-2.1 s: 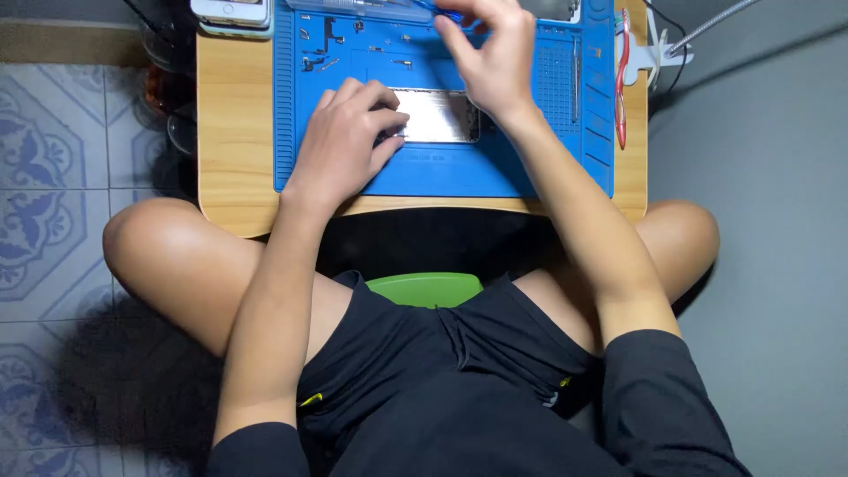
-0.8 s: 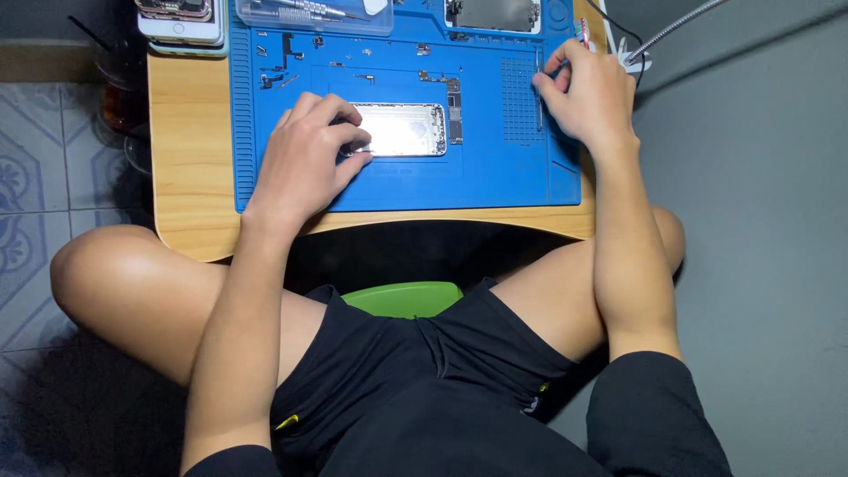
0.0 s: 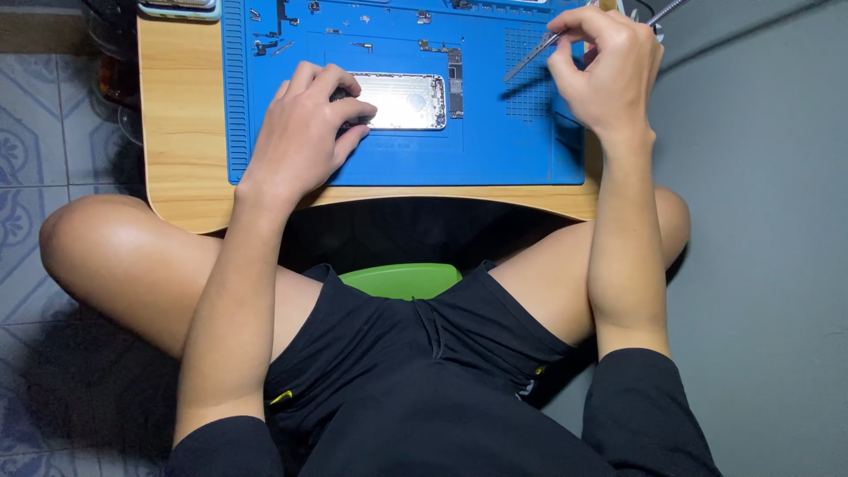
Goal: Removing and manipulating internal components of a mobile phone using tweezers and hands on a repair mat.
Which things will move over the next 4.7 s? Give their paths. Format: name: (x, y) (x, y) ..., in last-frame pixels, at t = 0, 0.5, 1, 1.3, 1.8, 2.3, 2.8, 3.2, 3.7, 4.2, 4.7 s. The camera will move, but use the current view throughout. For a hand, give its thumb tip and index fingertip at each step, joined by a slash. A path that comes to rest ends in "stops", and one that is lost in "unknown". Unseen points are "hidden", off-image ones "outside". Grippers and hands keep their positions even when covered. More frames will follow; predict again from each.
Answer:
curved metal tweezers: (534, 54) (577, 17) (592, 21) (588, 22) (586, 23) (583, 23) (538, 28) outside outside stops
right hand: (566, 40)/(551, 29) (569, 9)/(572, 28) (572, 10)/(566, 23) (578, 10)/(570, 25) (572, 10)/(560, 31) (564, 9)/(555, 37) (546, 13)/(542, 36) outside outside stops

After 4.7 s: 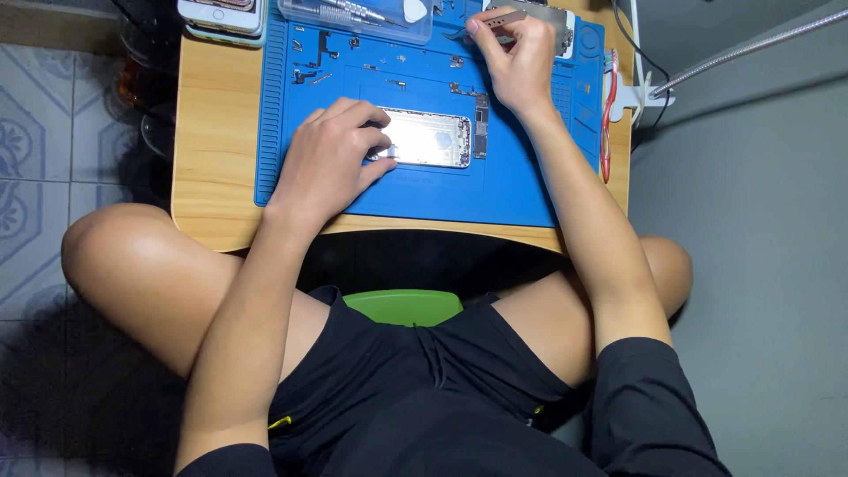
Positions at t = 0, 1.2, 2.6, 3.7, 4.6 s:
curved metal tweezers: (501, 20) (500, 176) hidden hidden (559, 130)
left hand: (393, 162)/(385, 148) (435, 159)/(435, 161) (432, 164)/(429, 170) (433, 161)/(430, 166) (433, 160)/(432, 163)
right hand: (473, 18)/(468, 25) (472, 170)/(475, 173) (501, 100)/(488, 93) (514, 108)/(493, 91) (538, 133)/(544, 130)

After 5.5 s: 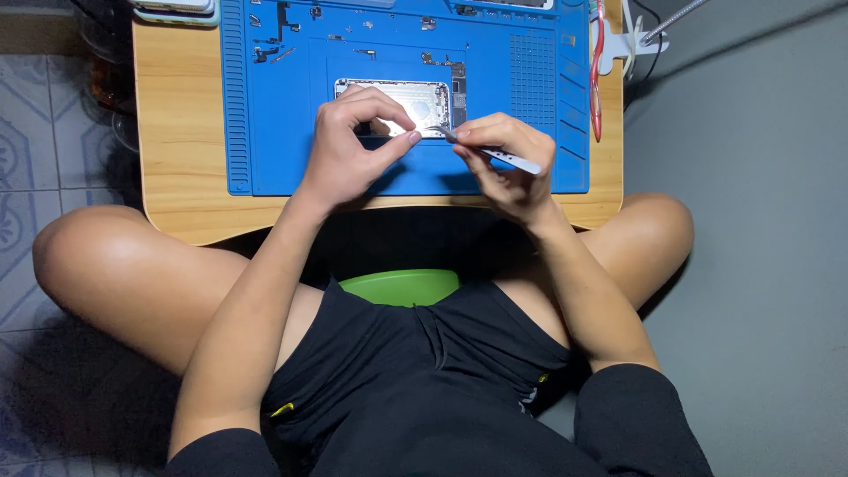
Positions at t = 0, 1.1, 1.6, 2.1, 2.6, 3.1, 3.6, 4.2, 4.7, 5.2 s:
curved metal tweezers: (488, 150) (479, 160) (478, 159) (484, 124) (475, 122) (452, 128) (432, 122) (419, 118) stops
left hand: (419, 130)/(414, 132) (422, 132)/(417, 133) (418, 131)/(417, 132) (385, 137)/(375, 94) (367, 135)/(363, 118) (381, 145)/(364, 121) (359, 141)/(381, 83) (358, 140)/(381, 84) (365, 141)/(381, 91) (367, 142)/(381, 92)
right hand: (456, 146)/(461, 140) (446, 153)/(446, 150) (448, 155)/(446, 150) (457, 119)/(450, 126) (452, 119)/(444, 126) (433, 125)/(428, 131) (414, 118)/(410, 132) (396, 117)/(397, 126) stops

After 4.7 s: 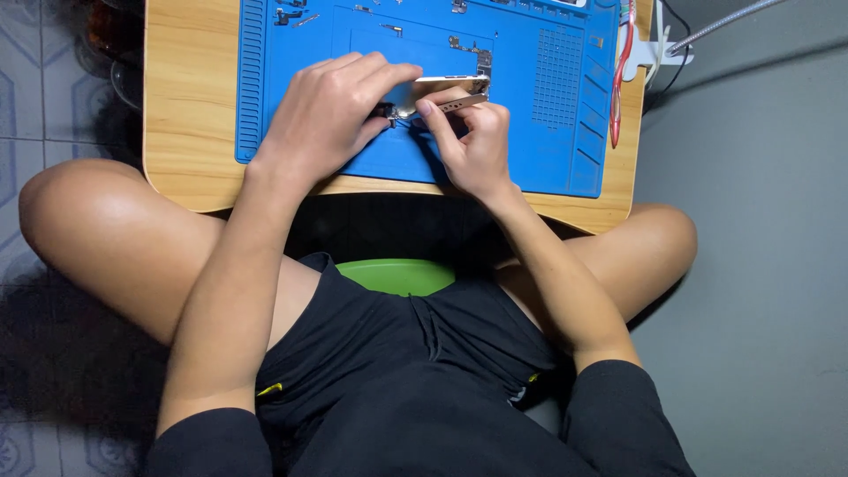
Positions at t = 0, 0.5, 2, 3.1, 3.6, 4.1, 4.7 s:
silver phone housing: (427, 95) (427, 97) (427, 90) (423, 84) (414, 84) (420, 80) (419, 75)
curved metal tweezers: (448, 106) (448, 107) (604, 55) hidden (571, 71) stops
small blue screwdriver: hidden hidden hidden hidden hidden outside (424, 92)
left hand: (385, 123)/(411, 72) (387, 124)/(411, 74) (377, 103)/(413, 58) (378, 102)/(398, 56) stops
right hand: (424, 102)/(420, 110) (425, 102)/(423, 112) (604, 65)/(602, 31) (578, 38)/(576, 29) unknown

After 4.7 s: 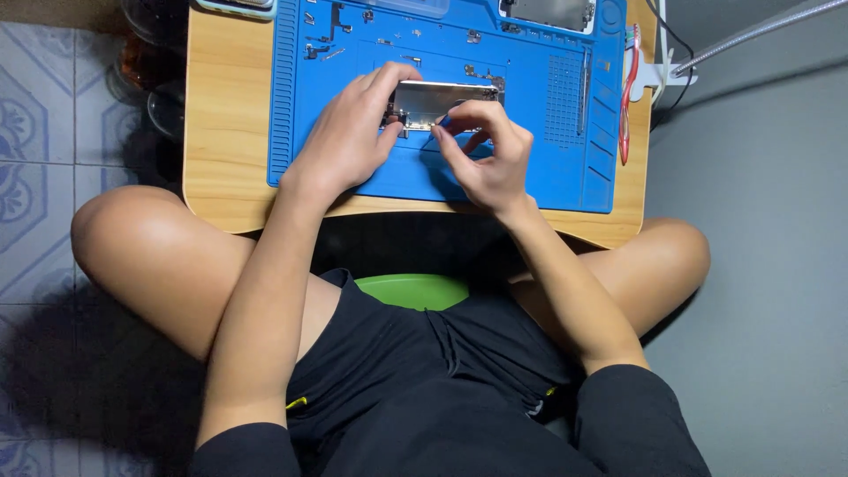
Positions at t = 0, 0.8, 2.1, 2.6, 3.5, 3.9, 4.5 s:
silver phone housing: (440, 105) (428, 109) (426, 111) (424, 111) (424, 112) (433, 114) (433, 110)
small blue screwdriver: (445, 121) (444, 102) (440, 106) (438, 106) (433, 109) (413, 99) (411, 97)
left hand: (399, 127)/(416, 84) (399, 130)/(405, 97) (401, 130)/(405, 98) (401, 130)/(405, 98) (401, 131)/(405, 99) (394, 130)/(403, 101) (395, 132)/(400, 85)
right hand: (435, 132)/(451, 117) (426, 113)/(459, 94) (421, 117)/(451, 98) (420, 116)/(451, 99) (419, 118)/(445, 102) (413, 89)/(425, 100) (413, 85)/(417, 85)

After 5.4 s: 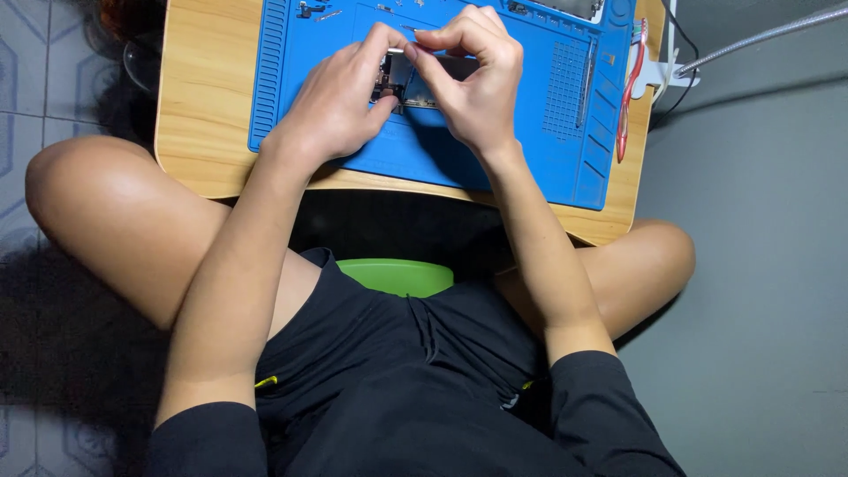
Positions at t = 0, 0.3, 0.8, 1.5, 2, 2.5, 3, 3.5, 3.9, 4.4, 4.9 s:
silver phone housing: (429, 78) (428, 80) (427, 80) (429, 81) (430, 83) (435, 81) (446, 64) (469, 72) (476, 76) (458, 68) (416, 87)
small blue screwdriver: (412, 62) (411, 64) (412, 70) (411, 70) (414, 73) (443, 63) hidden hidden hidden hidden hidden
left hand: (393, 100)/(399, 52) (392, 102)/(396, 52) (388, 101)/(397, 54) (389, 102)/(397, 59) (389, 100)/(399, 60) (392, 98)/(402, 54) (404, 92)/(420, 33) (431, 111)/(442, 56) (432, 112)/(434, 71) (413, 82)/(408, 9) (381, 92)/(369, 36)
right hand: (409, 42)/(419, 46) (410, 47)/(415, 44) (405, 48)/(419, 51) (404, 47)/(421, 54) (406, 50)/(424, 62) (451, 40)/(452, 33) (446, 106)/(437, 91) (444, 111)/(448, 110) (448, 110)/(453, 110) (454, 101)/(461, 99) (451, 120)/(459, 119)

